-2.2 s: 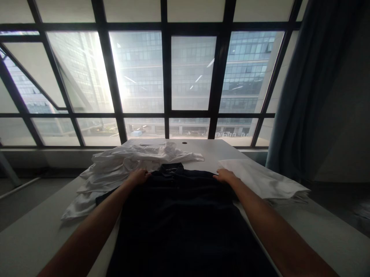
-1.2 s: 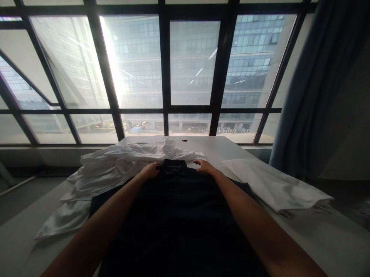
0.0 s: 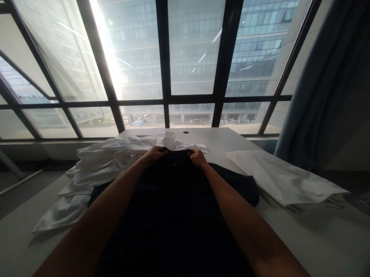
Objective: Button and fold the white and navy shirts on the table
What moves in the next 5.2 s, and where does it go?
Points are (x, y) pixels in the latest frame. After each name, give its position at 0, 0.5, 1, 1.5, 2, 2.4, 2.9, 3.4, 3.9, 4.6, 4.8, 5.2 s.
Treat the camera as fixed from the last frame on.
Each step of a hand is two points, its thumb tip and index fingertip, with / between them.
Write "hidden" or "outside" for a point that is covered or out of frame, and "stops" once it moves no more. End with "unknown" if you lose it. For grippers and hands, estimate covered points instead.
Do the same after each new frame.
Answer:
navy short-sleeved shirt: (175, 202) (177, 201) (177, 204) (178, 209) stops
left hand: (169, 152)/(167, 154) (170, 149)/(167, 151) (173, 165)/(170, 158) (176, 177)/(176, 169) (174, 173)/(176, 172) (174, 173)/(175, 172) (174, 172)/(176, 171) (177, 171)/(178, 171) (177, 171)/(179, 173) (176, 172)/(179, 174) (175, 172)/(179, 173) (180, 171)/(180, 174)
right hand: (188, 154)/(186, 152) (192, 150)/(192, 147) (180, 162)/(181, 159) (176, 169)/(178, 170) (177, 172)/(178, 175) (178, 170)/(179, 172) (180, 174)/(180, 175) (181, 170)/(179, 171) (182, 170)/(180, 170) (178, 173)/(179, 173) stops

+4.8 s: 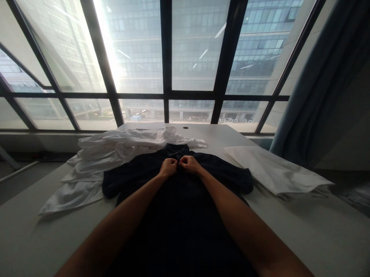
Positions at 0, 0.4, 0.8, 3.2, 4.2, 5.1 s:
right hand: (179, 164)/(180, 164) (180, 165)/(179, 165) (179, 163)/(179, 164) (244, 184)/(252, 173) unknown

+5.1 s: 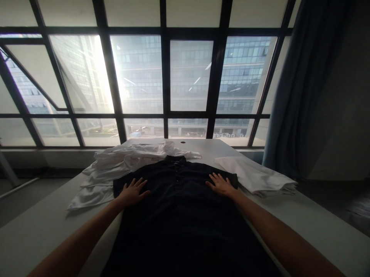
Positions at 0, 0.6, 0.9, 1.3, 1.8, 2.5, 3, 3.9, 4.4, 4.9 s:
navy short-sleeved shirt: (179, 208) (179, 208) (179, 208) (182, 215) (182, 207) (178, 187) (178, 190) (179, 196) (180, 205) (184, 239)
left hand: (149, 191)/(147, 181) (160, 198)/(160, 186) (171, 216)/(172, 200) outside outside/(182, 252) (180, 232)/(175, 222) (178, 212)/(177, 214) (138, 216)/(133, 213) (129, 232)/(131, 213) (144, 214)/(142, 212)
right hand: (207, 180)/(211, 173) (194, 190)/(196, 180) (184, 209)/(184, 196) outside outside/(190, 242) (185, 231)/(189, 221) (197, 209)/(198, 216) (227, 209)/(226, 207) (238, 218)/(235, 207) (240, 206)/(237, 199)

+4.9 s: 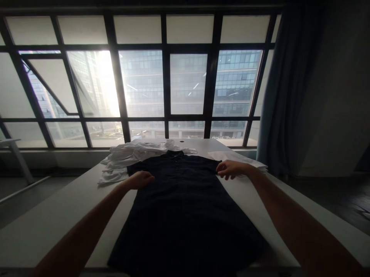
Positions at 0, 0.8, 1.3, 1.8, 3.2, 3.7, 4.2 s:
navy short-sleeved shirt: (180, 196) (179, 193) (179, 193) stops
left hand: (154, 179)/(152, 181) (141, 164)/(139, 164) unknown
right hand: (218, 175)/(217, 173) (221, 164)/(223, 164) (221, 160)/(222, 162) (222, 163)/(225, 162) (138, 178)/(138, 177) (138, 177)/(138, 177) (135, 178)/(137, 178)

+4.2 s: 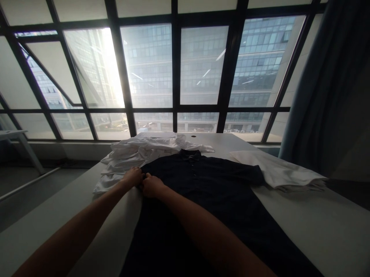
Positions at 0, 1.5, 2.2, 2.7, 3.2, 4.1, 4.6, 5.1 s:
navy short-sleeved shirt: (198, 202) (188, 202) (190, 204) (192, 205) (195, 206) stops
left hand: (140, 175)/(143, 174) (262, 185)/(253, 182) (264, 194)/(257, 188) unknown
right hand: (140, 188)/(142, 186) (259, 170)/(253, 169) (254, 172)/(254, 172) (248, 168)/(249, 165) (246, 166)/(250, 166) (245, 175)/(246, 172) (245, 165)/(246, 166) (205, 178)/(205, 178)

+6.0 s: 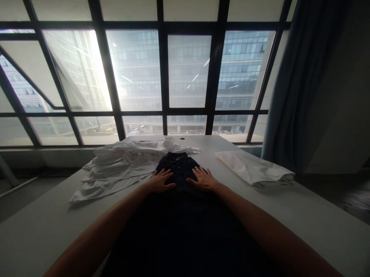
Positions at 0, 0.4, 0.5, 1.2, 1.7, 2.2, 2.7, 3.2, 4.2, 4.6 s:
navy short-sleeved shirt: (182, 208) (182, 208) (182, 208) (182, 208) (182, 208) (182, 208) (183, 212) (182, 210) (195, 214) (194, 214)
left hand: (175, 182)/(173, 172) (171, 166)/(168, 162) (171, 165)/(168, 160) (174, 188)/(172, 177) (170, 180)/(168, 172) (158, 184)/(154, 176) (144, 188)/(136, 190) (144, 210)/(133, 209) (186, 204)/(186, 198) (166, 177)/(167, 174)
right hand: (186, 179)/(192, 169) (184, 166)/(191, 159) (184, 164)/(191, 159) (187, 181)/(193, 172) (188, 177)/(195, 169) (199, 180)/(205, 172) (164, 215)/(166, 204) (167, 198)/(167, 195) (183, 187)/(185, 192) (176, 218)/(183, 211)

